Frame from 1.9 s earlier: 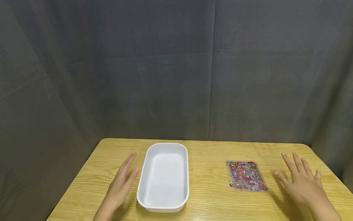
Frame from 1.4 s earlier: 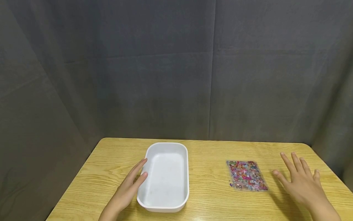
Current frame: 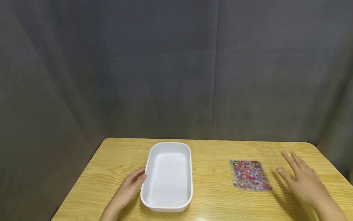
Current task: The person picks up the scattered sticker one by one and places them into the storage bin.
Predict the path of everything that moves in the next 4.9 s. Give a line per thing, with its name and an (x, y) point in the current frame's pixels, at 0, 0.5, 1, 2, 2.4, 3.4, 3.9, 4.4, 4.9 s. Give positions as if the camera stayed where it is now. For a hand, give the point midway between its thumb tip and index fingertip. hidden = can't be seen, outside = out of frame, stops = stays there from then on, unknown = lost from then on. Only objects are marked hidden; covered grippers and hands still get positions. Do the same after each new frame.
clear sticker sheet with pink cartoon stickers: (250, 175) (250, 175) (250, 175) (250, 175) (250, 175) (249, 175) (249, 173) (249, 170) (247, 167)
right hand: (274, 156) (266, 156) (262, 157) (255, 167) (251, 171) (253, 173) (254, 171) (255, 167) (249, 165)

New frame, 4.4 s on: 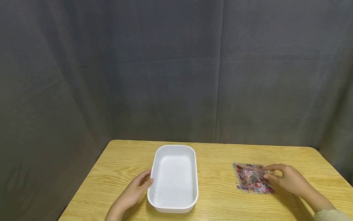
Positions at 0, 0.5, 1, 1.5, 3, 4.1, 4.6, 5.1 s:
clear sticker sheet with pink cartoon stickers: (253, 173) (250, 170) (244, 167) (232, 164) (189, 162) (177, 171) (175, 179) (173, 188)
right hand: (258, 170) (252, 168) (244, 164) (231, 161) (197, 160) (184, 167) (183, 172) (185, 171)

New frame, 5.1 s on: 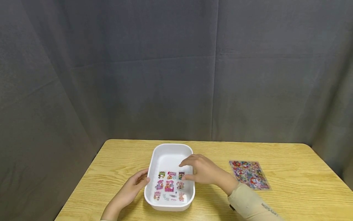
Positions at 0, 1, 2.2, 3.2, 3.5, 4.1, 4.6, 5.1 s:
right hand: (182, 169) (199, 169) (224, 169) (241, 174) (246, 174) (251, 174) stops

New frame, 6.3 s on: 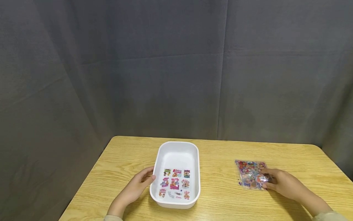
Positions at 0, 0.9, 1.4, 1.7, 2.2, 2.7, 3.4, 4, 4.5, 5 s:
clear sticker sheet with cartoon puppy stickers: (255, 174) (256, 172) (256, 171) (254, 171) (246, 170) (236, 169) (223, 167) (213, 165) (199, 167) (188, 172)
right hand: (256, 175) (256, 170) (254, 168) (252, 168) (245, 167) (236, 165) (225, 164) (215, 162) (205, 165) (197, 169)

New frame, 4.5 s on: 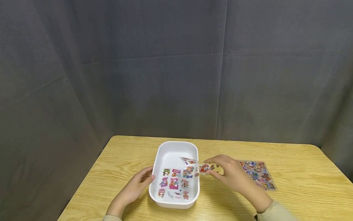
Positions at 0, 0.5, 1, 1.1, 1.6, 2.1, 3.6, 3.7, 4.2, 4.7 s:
clear sticker sheet with cartoon puppy stickers: (199, 167) (188, 172) (181, 179) (179, 182) (177, 186) (176, 186) (178, 171) stops
right hand: (204, 165) (196, 169) (189, 174) (188, 176) (184, 179) (183, 179) (189, 176) (192, 176) (202, 174) (210, 174)

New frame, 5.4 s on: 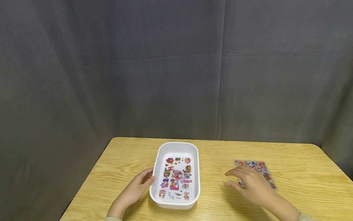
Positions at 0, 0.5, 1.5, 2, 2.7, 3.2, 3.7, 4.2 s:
right hand: (224, 176) (233, 174) (250, 173) (256, 175) (258, 175) stops

